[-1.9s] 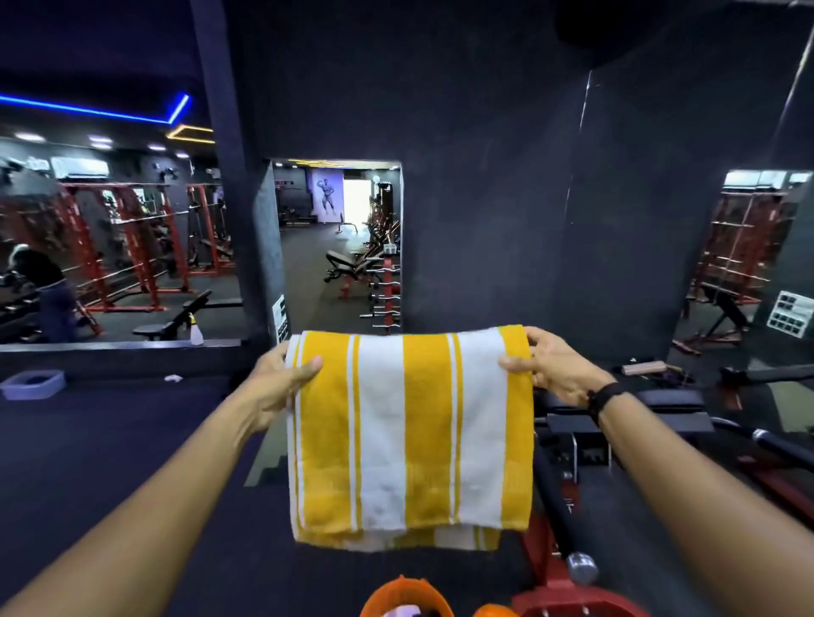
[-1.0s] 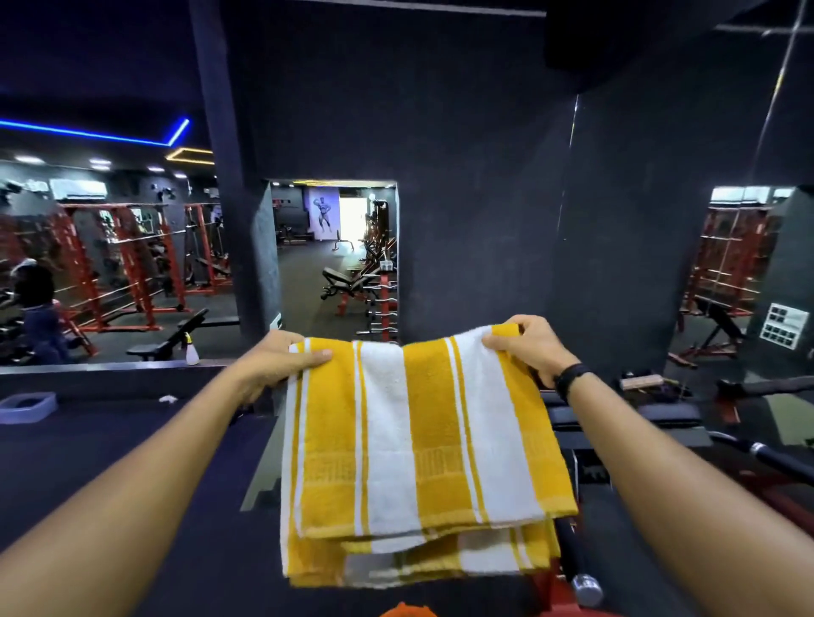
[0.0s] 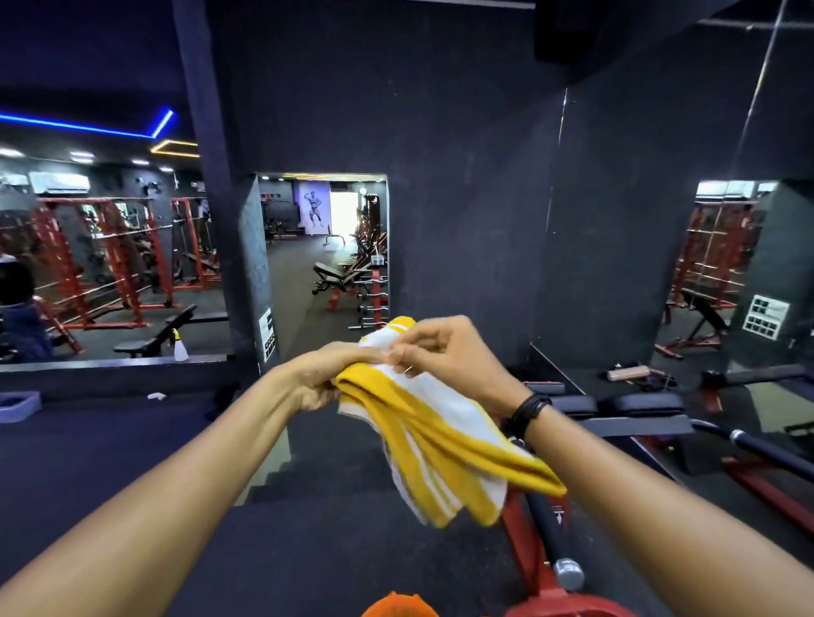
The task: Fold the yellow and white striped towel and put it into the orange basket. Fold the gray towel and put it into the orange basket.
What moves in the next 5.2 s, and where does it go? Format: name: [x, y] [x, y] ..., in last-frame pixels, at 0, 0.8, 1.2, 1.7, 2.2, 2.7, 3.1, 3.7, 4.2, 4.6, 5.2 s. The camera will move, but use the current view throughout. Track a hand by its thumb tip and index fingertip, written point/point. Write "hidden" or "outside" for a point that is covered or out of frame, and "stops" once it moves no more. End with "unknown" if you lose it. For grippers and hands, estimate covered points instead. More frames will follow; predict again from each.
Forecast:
yellow and white striped towel: [432, 426] [411, 340] [444, 366] [480, 429] [403, 505] [365, 577] outside outside [369, 591] [369, 591] hidden
left hand: [396, 364]/[397, 366] [310, 315]/[322, 318] [310, 357]/[300, 350] [325, 416]/[312, 397] [317, 476]/[315, 468] [341, 548]/[341, 546] outside outside [372, 593]/[381, 549] [334, 430]/[330, 401] [250, 312]/[231, 287]
right hand: [403, 340]/[401, 336] [467, 330]/[456, 322] [449, 314]/[457, 295] [463, 381]/[477, 354] [419, 495]/[441, 482] outside outside outside outside/[415, 596] [394, 423]/[410, 412] [363, 286]/[379, 268]

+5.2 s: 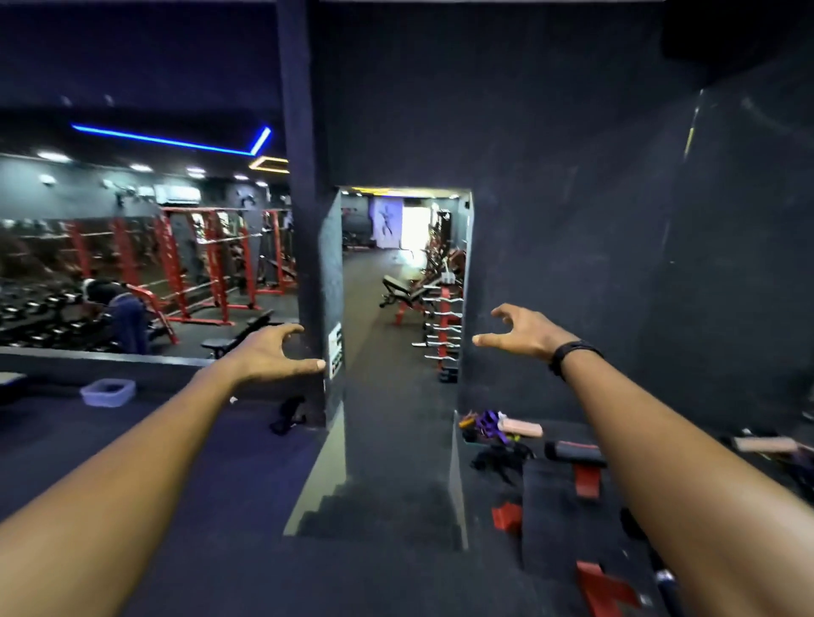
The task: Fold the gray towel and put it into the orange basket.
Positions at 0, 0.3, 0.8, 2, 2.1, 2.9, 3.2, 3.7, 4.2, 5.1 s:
left hand: [323, 364]/[303, 325] [258, 364]/[221, 319] unknown
right hand: [473, 336]/[491, 309] [425, 327]/[438, 295] outside unknown

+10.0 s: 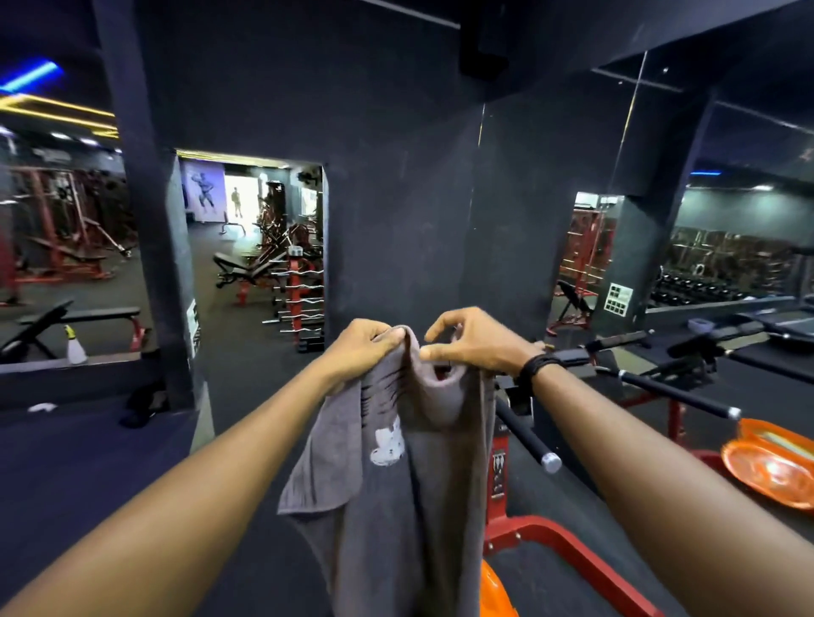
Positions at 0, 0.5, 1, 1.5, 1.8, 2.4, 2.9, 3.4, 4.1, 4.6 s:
gray towel: [404, 471] [388, 388] [383, 384] [400, 380] [403, 371] [368, 358] [388, 369] [383, 329] [360, 346] [375, 344]
left hand: [402, 331]/[390, 355] [325, 351]/[332, 352] [380, 309]/[380, 312] [399, 301]/[400, 308] [393, 301]/[384, 304] [323, 277]/[321, 278] [332, 310]/[324, 315] [366, 286]/[361, 288] [345, 262]/[354, 262] [337, 283]/[347, 289]
right hand: [414, 351]/[430, 349] [404, 293]/[416, 302] [388, 308]/[396, 304] [396, 305]/[393, 305] [389, 296]/[392, 295] [403, 295]/[416, 287] [423, 316]/[420, 300] [401, 296]/[394, 296] [395, 287]/[390, 278] [415, 259]/[415, 258]

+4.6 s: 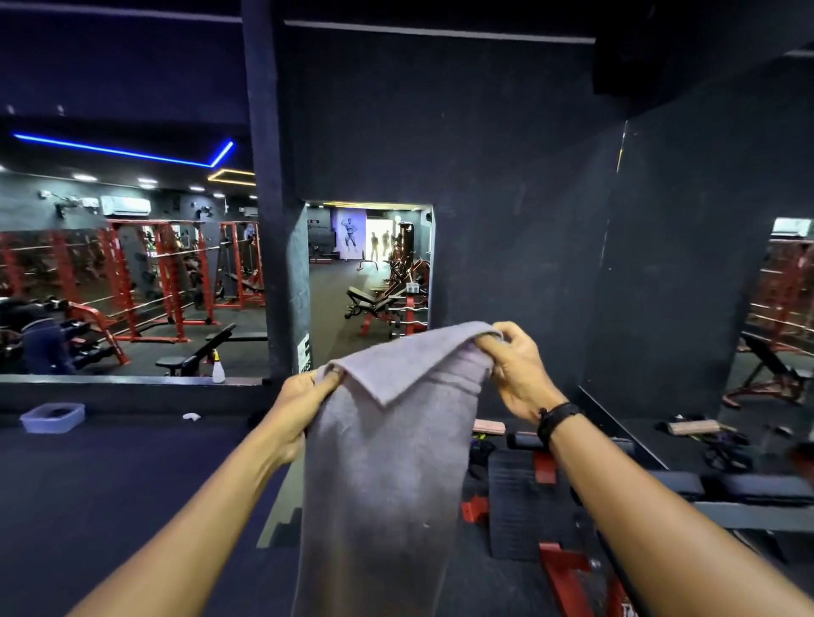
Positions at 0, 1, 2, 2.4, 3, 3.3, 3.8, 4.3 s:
gray towel: [388, 471] [399, 466] [403, 517] [420, 473] [440, 533] [453, 511] [454, 460] [435, 521]
left hand: [350, 367]/[364, 376] [378, 398]/[375, 395] [356, 380]/[355, 394] [391, 426]/[385, 413] [396, 409]/[393, 402] [401, 384]/[397, 376] [408, 386]/[388, 335] [383, 384]/[382, 380]
right hand: [460, 341]/[471, 335] [446, 439]/[444, 432] [473, 397]/[453, 396] [464, 409]/[451, 394] [492, 410]/[485, 402] [510, 382]/[501, 374] [509, 398]/[503, 352] [504, 396]/[512, 382]

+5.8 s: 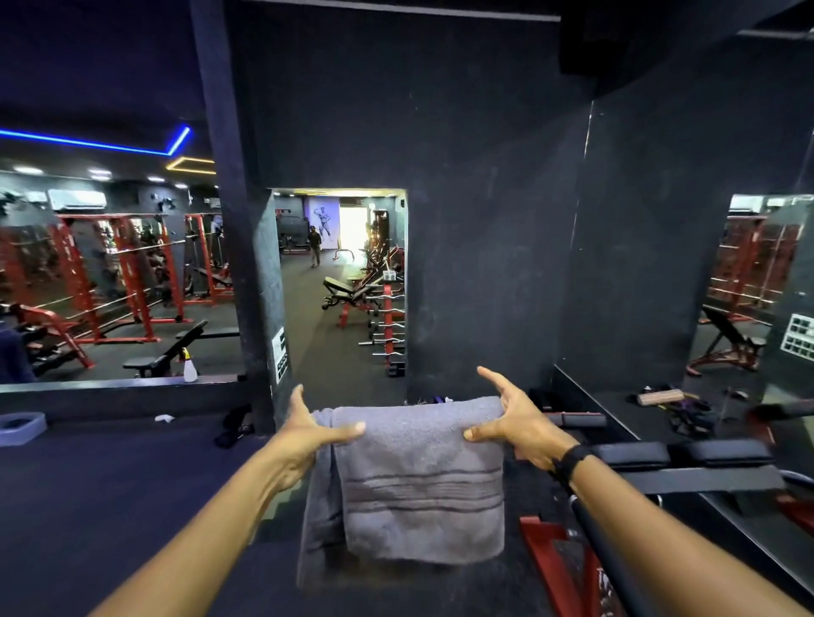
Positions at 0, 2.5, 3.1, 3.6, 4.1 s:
gray towel: [407, 483] [406, 449] [431, 468] [433, 488] [505, 523]
left hand: [363, 439]/[327, 396] [356, 411]/[366, 406] [387, 504]/[400, 424] [414, 472]/[408, 457] [402, 506]/[398, 483]
right hand: [461, 436]/[471, 372] [474, 387]/[464, 405] [469, 407]/[464, 393] [489, 482]/[490, 449] [512, 503]/[523, 486]

